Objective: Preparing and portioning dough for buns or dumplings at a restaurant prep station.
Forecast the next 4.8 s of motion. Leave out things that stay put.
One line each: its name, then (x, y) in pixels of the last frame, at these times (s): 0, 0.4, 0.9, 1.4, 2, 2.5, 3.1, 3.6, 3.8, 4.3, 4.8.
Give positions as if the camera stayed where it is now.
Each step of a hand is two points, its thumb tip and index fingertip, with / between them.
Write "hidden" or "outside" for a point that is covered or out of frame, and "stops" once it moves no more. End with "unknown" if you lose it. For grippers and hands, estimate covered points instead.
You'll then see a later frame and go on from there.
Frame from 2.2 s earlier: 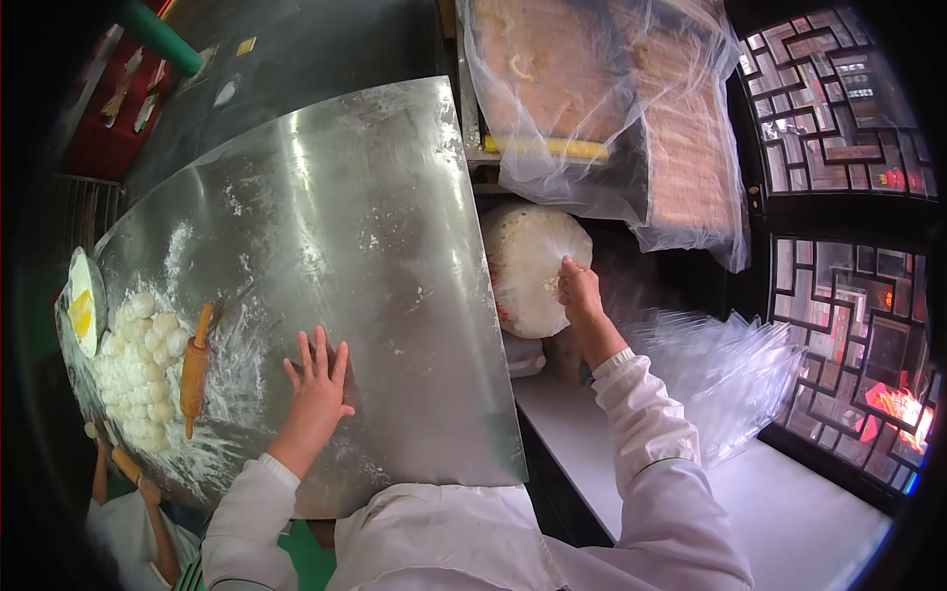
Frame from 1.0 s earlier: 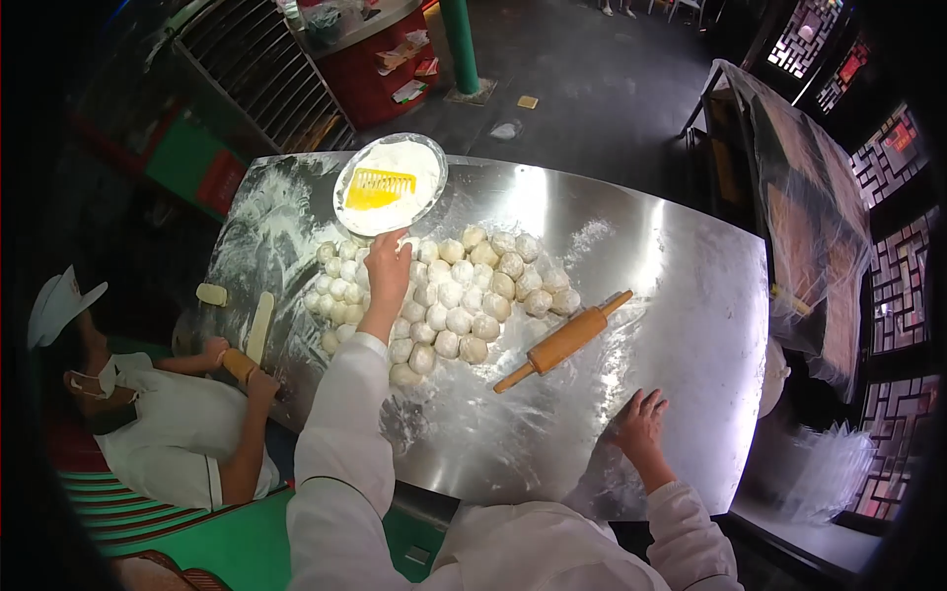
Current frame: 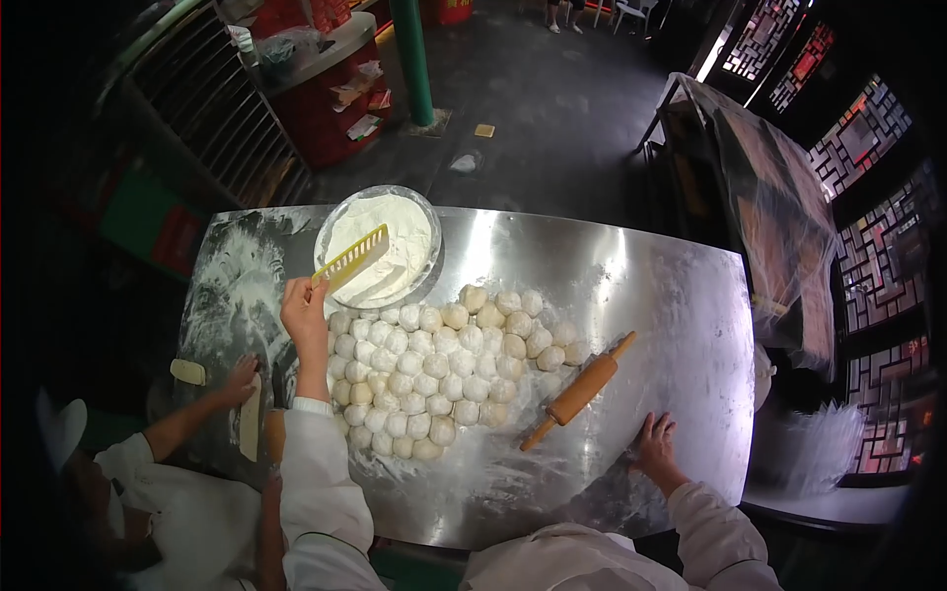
yellow plastic dough scraper: (354, 259) (362, 300) (546, 428) (588, 460) (630, 483) (620, 476) (625, 468) (624, 460) (628, 462) (627, 464) (651, 459)
large wooden rolling pin: (583, 389) (583, 389) (583, 389) (583, 389) (583, 389) (561, 374) (498, 364) (429, 372) (433, 385) stops
left hand: (322, 283)/(316, 290) (339, 319)/(335, 325) (499, 434)/(497, 435) (550, 455)/(542, 447) (598, 484)/(600, 469) (529, 420)/(516, 404) (482, 421)/(467, 420) (418, 415)/(405, 404) (486, 447)/(482, 428) (511, 464)/(519, 426) (507, 471)/(519, 425)
right hand: (628, 471)/(655, 415) (621, 461)/(644, 404) (668, 408)/(686, 364) (859, 292)/(854, 282) (627, 478)/(621, 472) (638, 488)/(638, 486) (636, 481)/(638, 475) (636, 476)/(637, 470) (638, 477)/(641, 471) (637, 471)/(635, 470) (644, 470)/(645, 467)

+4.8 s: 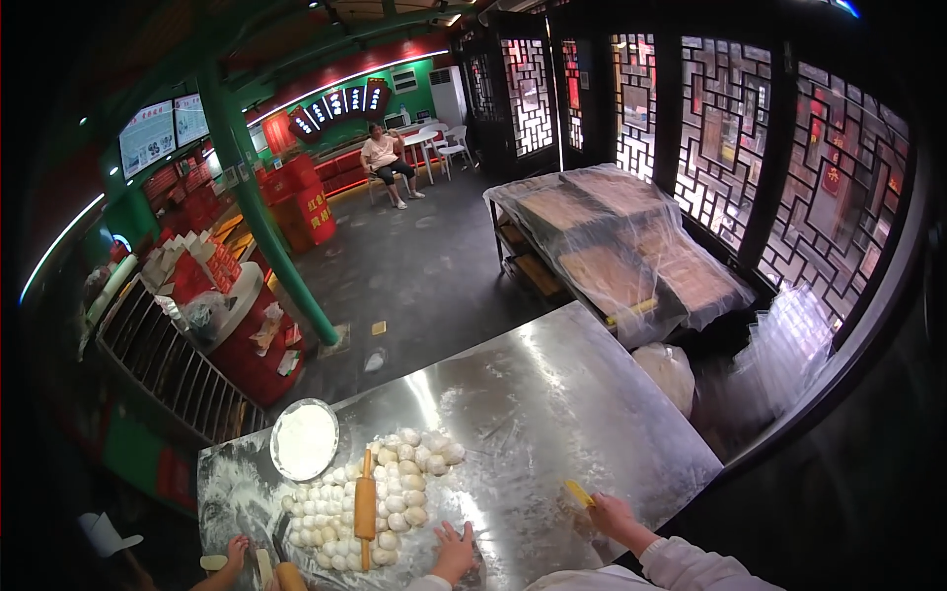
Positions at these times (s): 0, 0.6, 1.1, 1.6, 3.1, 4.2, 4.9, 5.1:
yellow plastic dough scraper: (580, 495) (567, 498) (615, 486) (706, 465) (512, 344) (609, 415) (608, 427) (612, 432)
left hand: (480, 563)/(468, 525) (475, 567)/(463, 528) (466, 571)/(454, 525) (466, 576)/(455, 529) (473, 569)/(463, 555) (473, 557)/(462, 530) stops
right hand: (587, 507)/(591, 504) (580, 509)/(581, 508) (625, 489)/(627, 486) (710, 463)/(711, 463) (514, 340)/(517, 339) (611, 414)/(611, 412) (611, 425)/(610, 424) (615, 431)/(614, 429)

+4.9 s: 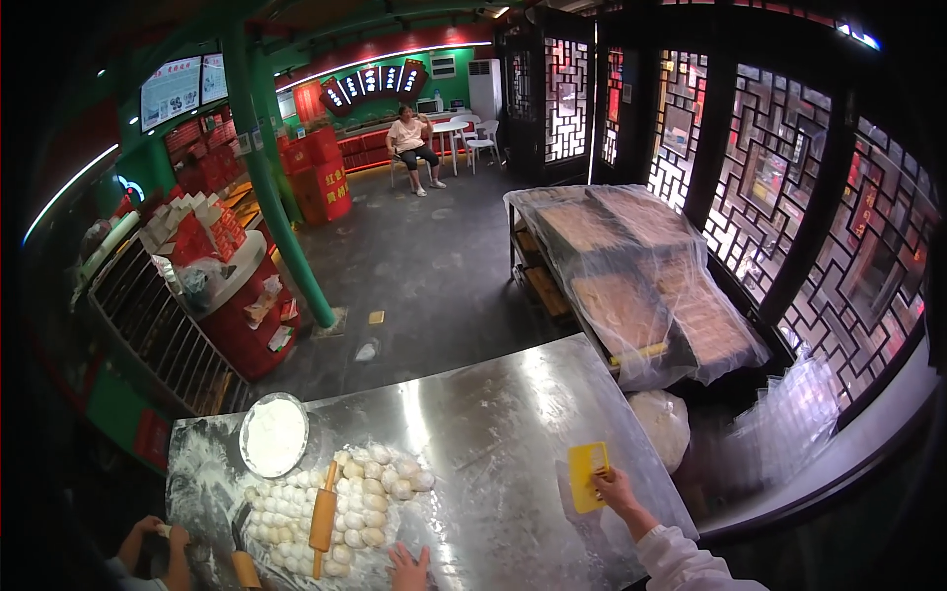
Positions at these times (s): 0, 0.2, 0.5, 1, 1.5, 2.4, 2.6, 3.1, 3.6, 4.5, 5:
yellow plastic dough scraper: (590, 477) (593, 483) (601, 491) (603, 502) (762, 310) (630, 486) (622, 460) (456, 426) (610, 406) (570, 433) (616, 446)
left hand: (426, 576)/(422, 549) (426, 577)/(421, 550) (426, 576)/(421, 548) outside/(423, 548) (422, 575)/(417, 548) (416, 590)/(411, 544) outside/(406, 552) outside/(412, 560) outside/(407, 580) outside/(407, 573) outside/(408, 569)
right hand: (593, 476)/(593, 474) (596, 483)/(596, 480) (604, 490)/(603, 486) (607, 502)/(607, 499) (761, 320)/(756, 316) (635, 484)/(636, 481) (625, 458)/(626, 455) (463, 424)/(466, 420) (612, 401)/(613, 401) (568, 435)/(567, 436) (609, 447)/(607, 447)

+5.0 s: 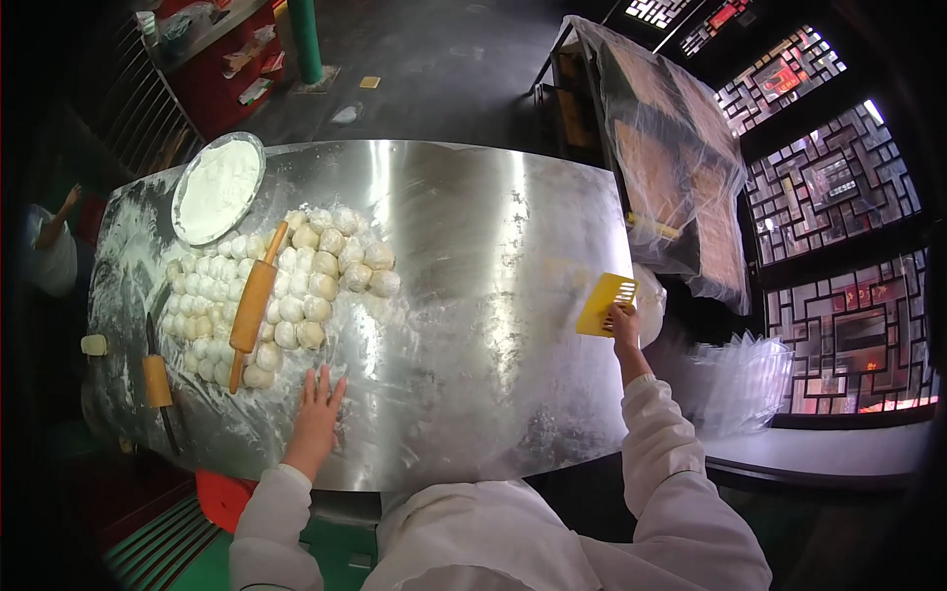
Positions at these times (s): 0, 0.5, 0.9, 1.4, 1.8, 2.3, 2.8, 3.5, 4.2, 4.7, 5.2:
yellow plastic dough scraper: (605, 304) (465, 318) (711, 256) (818, 325) (845, 394) (778, 324) (831, 177) (546, 341) (576, 421) (558, 406) (382, 402)
left hand: (333, 439)/(341, 383) (337, 412)/(336, 383) (339, 410)/(340, 371) (347, 424)/(352, 373) (347, 426)/(350, 374) (346, 429)/(349, 381) (344, 431)/(349, 381) (342, 450)/(344, 396) (338, 449)/(343, 393) (328, 437)/(331, 398) (323, 426)/(325, 406)
right hand: (599, 302)/(595, 301) (478, 317)/(480, 314) (725, 262)/(719, 256) (823, 328)/(822, 320) (849, 395)/(844, 389) (793, 337)/(793, 330) (848, 202)/(844, 196) (550, 343)/(551, 345) (582, 424)/(578, 425) (560, 416)/(555, 412) (394, 412)/(397, 415)

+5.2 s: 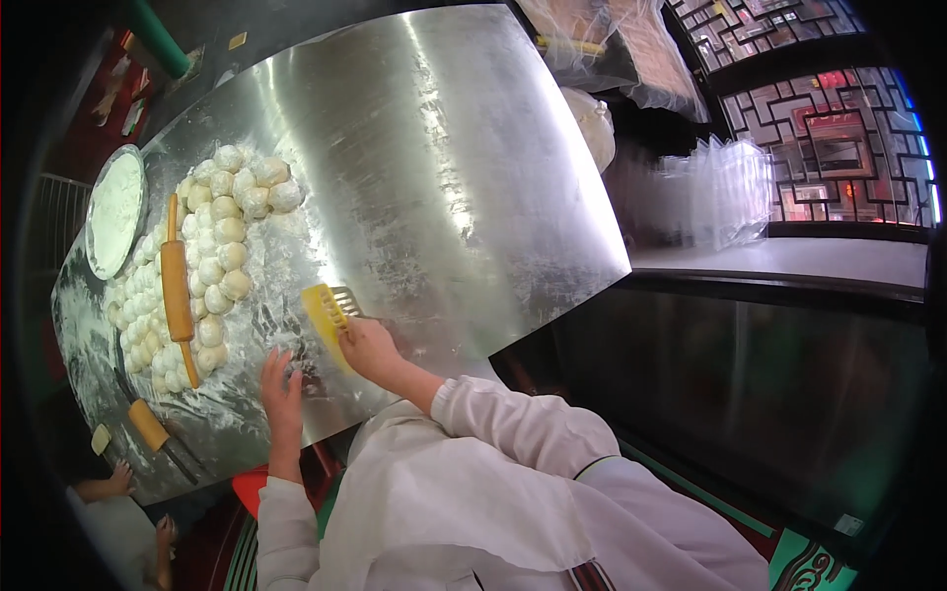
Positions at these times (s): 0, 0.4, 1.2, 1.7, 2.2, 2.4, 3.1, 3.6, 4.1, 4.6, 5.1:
yellow plastic dough scraper: (333, 325) (409, 290) (367, 267) (398, 324) (486, 311) (421, 367) (229, 433) (283, 366) (273, 316) (354, 244) (351, 306)
left hand: (291, 379)/(283, 358) (296, 389)/(284, 372) (399, 320)/(394, 315) (389, 348)/(397, 335) (365, 410)/(383, 406) (361, 454)/(374, 447) (295, 467)/(297, 460) (278, 407)/(258, 400) (259, 357)/(274, 344) (331, 315)/(342, 300) (288, 298)/(301, 289)
right hand: (348, 330)/(354, 332) (417, 292)/(416, 287) (375, 266)/(379, 269) (437, 308)/(406, 296) (505, 295)/(482, 310) (444, 354)/(422, 362) (251, 400)/(238, 406) (312, 357)/(289, 354) (314, 301)/(274, 289) (370, 256)/(361, 259) (389, 306)/(380, 305)

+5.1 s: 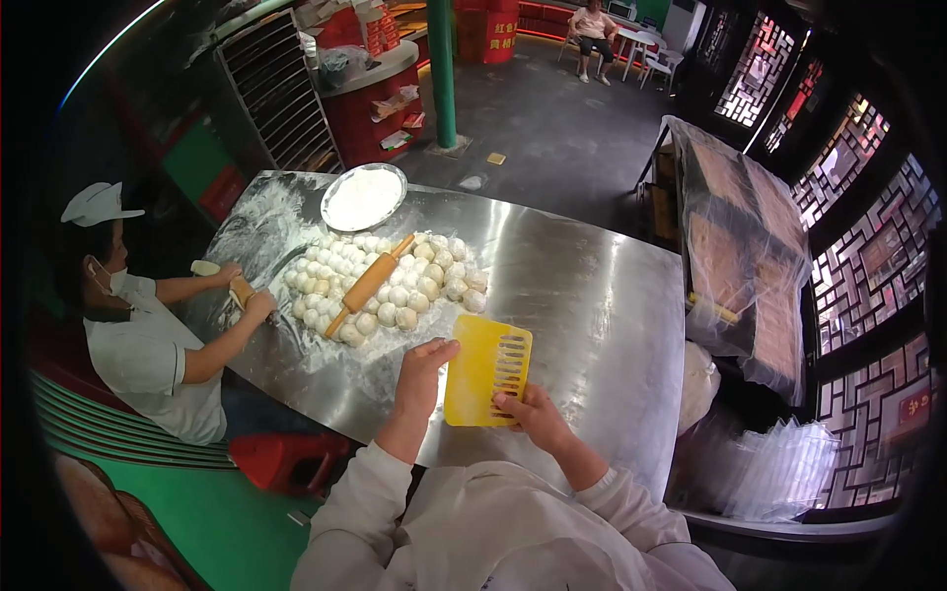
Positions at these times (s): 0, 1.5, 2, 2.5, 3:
yellow plastic dough scraper: (487, 372) (379, 201) stops
large wooden rolling pin: (370, 282) (370, 282) (370, 282) (377, 279) (406, 299)
left hand: (454, 345)/(462, 348) (371, 237)/(371, 229) (381, 232)/(379, 222) (372, 324)/(358, 304) (410, 341)/(396, 336)
right hand: (501, 394)/(494, 393) (511, 398)/(531, 380) (508, 412)/(528, 392) (512, 403)/(528, 384) (458, 368)/(464, 367)

